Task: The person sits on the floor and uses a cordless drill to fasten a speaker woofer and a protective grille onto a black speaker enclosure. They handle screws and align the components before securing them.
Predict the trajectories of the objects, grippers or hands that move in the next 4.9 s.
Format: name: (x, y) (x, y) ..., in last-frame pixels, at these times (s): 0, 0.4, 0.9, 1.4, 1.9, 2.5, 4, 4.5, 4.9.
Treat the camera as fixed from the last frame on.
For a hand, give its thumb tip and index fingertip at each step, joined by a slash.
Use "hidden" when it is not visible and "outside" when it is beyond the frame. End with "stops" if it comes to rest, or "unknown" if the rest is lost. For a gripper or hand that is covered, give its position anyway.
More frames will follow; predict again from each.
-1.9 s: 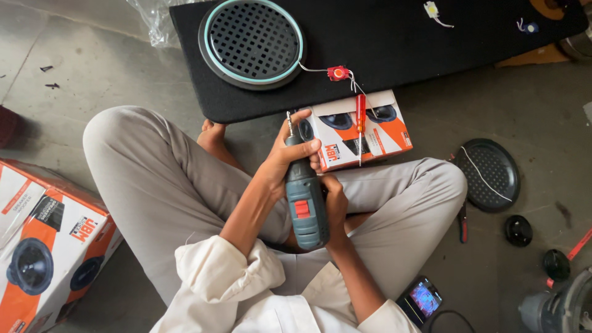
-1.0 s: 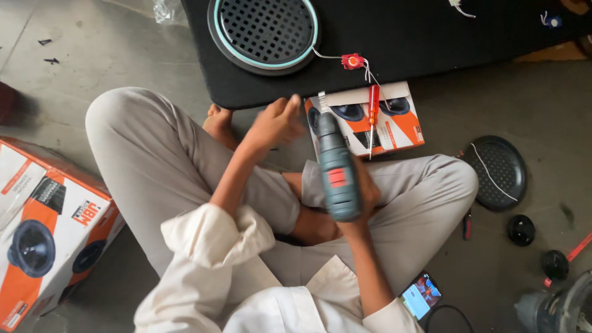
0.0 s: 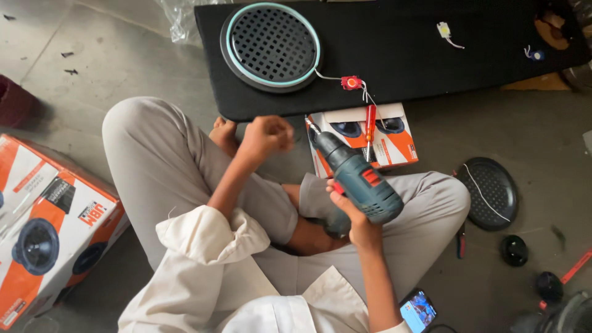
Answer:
teal cordless drill: (359, 179) (375, 189) (366, 190) (359, 178) (352, 182) (351, 185) (368, 177) (371, 175) (367, 180)
speaker grille with light blue rim: (273, 43) (273, 43) (273, 43) (273, 43) (273, 43) (273, 43) (282, 54) (287, 41) (279, 53)
small black screw: hidden hidden hidden (303, 119) (297, 121) (300, 120) (317, 96) (317, 97) (315, 103)
left hand: (283, 136)/(287, 136) (292, 136)/(271, 117) (292, 113)/(291, 108) (298, 116)/(306, 119) (287, 112)/(297, 115) (291, 111)/(302, 113) (242, 46)/(222, 50) (254, 28)/(230, 21) (246, 49)/(226, 43)
right hand: (335, 197)/(337, 183) (350, 200)/(356, 187) (342, 204)/(345, 192) (334, 197)/(337, 181) (327, 198)/(331, 185) (327, 201)/(331, 186) (342, 190)/(343, 174) stops

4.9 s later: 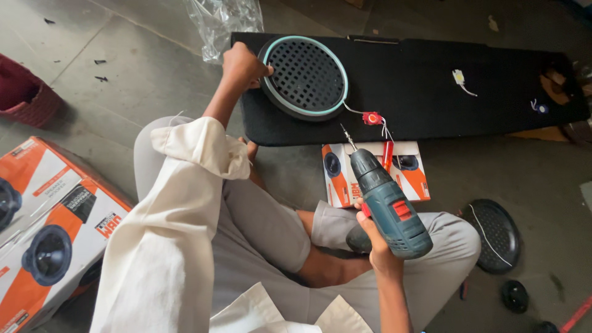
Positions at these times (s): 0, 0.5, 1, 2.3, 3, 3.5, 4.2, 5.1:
teal cordless drill: (389, 205) (384, 194) (346, 133) (316, 48) (295, 50) (299, 56) (304, 46) (302, 52)
small black screw: (342, 127) (326, 123) hidden (271, 100) (263, 102) stops
left hand: (273, 68)/(253, 61) (270, 71)/(256, 65) (268, 71)/(253, 65) (281, 80)/(239, 84) (281, 78)/(254, 89) stops
right hand: (362, 215)/(365, 201) (356, 209)/(358, 193) (328, 156)/(328, 138) (326, 90)/(324, 82) (321, 83)/(331, 78) (327, 84)/(338, 87) (328, 83)/(335, 85) (328, 84)/(330, 82)

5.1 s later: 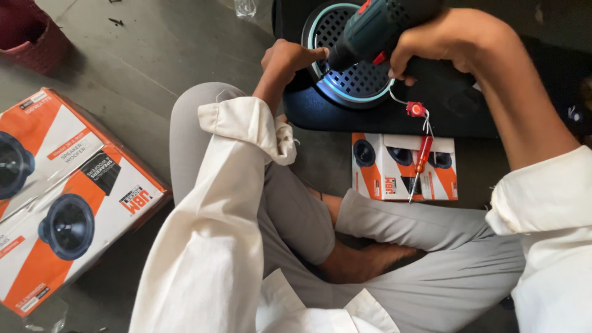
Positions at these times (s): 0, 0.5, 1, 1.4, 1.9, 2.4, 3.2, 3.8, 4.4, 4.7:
teal cordless drill: (375, 28) (375, 28) (370, 29) (384, 32) (377, 20) (378, 5) (414, 43) (450, 93) (428, 83) (426, 85)
left hand: (326, 50)/(291, 58) (325, 51)/(290, 60) (325, 52)/(290, 57) (320, 50)/(288, 56) (322, 45)/(289, 54) (320, 44)/(295, 56) (316, 92)/(319, 67) (284, 35)/(291, 3) (122, 28)/(121, 15) (123, 20)/(125, 22)
right hand: (396, 71)/(398, 69) (397, 70)/(396, 64) (389, 69)/(387, 48) (387, 76)/(381, 42) (389, 67)/(373, 49) (384, 47)/(377, 45) (405, 90)/(395, 59) (428, 127)/(424, 102) (409, 114)/(405, 93) (407, 115)/(404, 95)

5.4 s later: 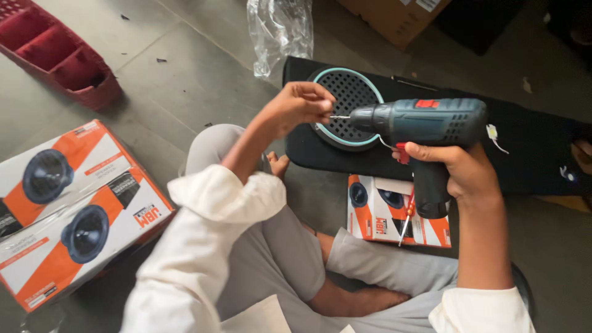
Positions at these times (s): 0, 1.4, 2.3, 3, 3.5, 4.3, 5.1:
teal cordless drill: (426, 122) (424, 121) (391, 92) (377, 76) (376, 71) (364, 70) (361, 70)
small black screw: (328, 117) (334, 110) (324, 119) (310, 115) (307, 116) (302, 110) (302, 110)
left hand: (330, 101)/(333, 100) (331, 106)/(333, 112) (305, 117)/(330, 112) (306, 91)/(297, 83) (310, 94)/(305, 88) (320, 102)/(305, 72) (320, 105)/(306, 73)
right hand: (408, 152)/(409, 124) (405, 148)/(408, 121) (384, 124)/(382, 95) (375, 108)/(368, 81) (381, 108)/(368, 83) (371, 107)/(365, 102) (365, 107)/(366, 104)

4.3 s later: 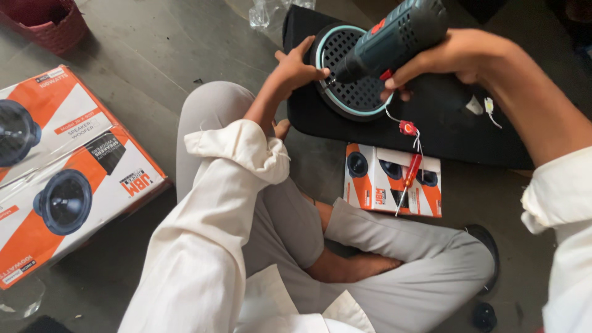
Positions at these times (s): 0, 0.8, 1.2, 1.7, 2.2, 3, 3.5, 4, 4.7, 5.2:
teal cordless drill: (392, 41) (386, 40) (389, 41) (385, 41) (382, 38) (393, 37) (391, 35) (383, 42) (383, 40) (380, 36)
speaker grille with light blue rim: (355, 70) (357, 71) (357, 67) (356, 77) (353, 69) (350, 70) (347, 69) (349, 68) (345, 70) (346, 61)
left hand: (327, 73)/(311, 35) (327, 76)/(313, 37) (327, 71)/(312, 36) (326, 55)/(318, 52) (327, 59)/(313, 58) (328, 57)/(305, 50) (325, 55)/(307, 52) (325, 55)/(303, 47) (331, 47)/(307, 45) (319, 48)/(302, 43)
right hand: (394, 85)/(387, 79) (386, 85)/(386, 81) (391, 86)/(386, 81) (391, 80)/(385, 76) (390, 79)/(382, 70) (395, 74)/(388, 66) (395, 76)/(390, 68) (390, 84)/(381, 73) (390, 84)/(379, 70) (392, 79)/(382, 63)

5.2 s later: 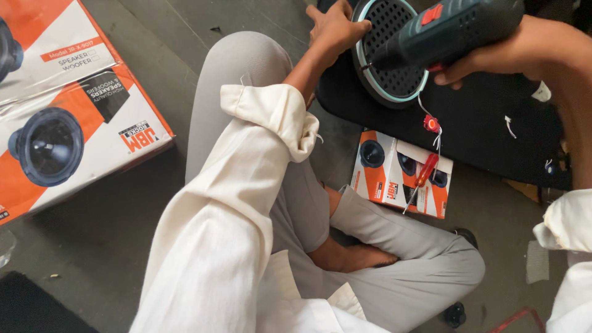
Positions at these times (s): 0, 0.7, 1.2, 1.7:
teal cordless drill: (449, 31) (450, 34) (443, 38) (487, 112)
speaker grille with light blue rim: (393, 48) (393, 50) (408, 72) (398, 73)
left hand: (366, 26)/(347, 16) (370, 36)/(349, 3) (372, 36)/(353, 2) (399, 25)/(386, 3)
right hand: (447, 82)/(439, 61) (447, 79)/(438, 64) (446, 90)/(438, 63) (456, 155)/(459, 123)

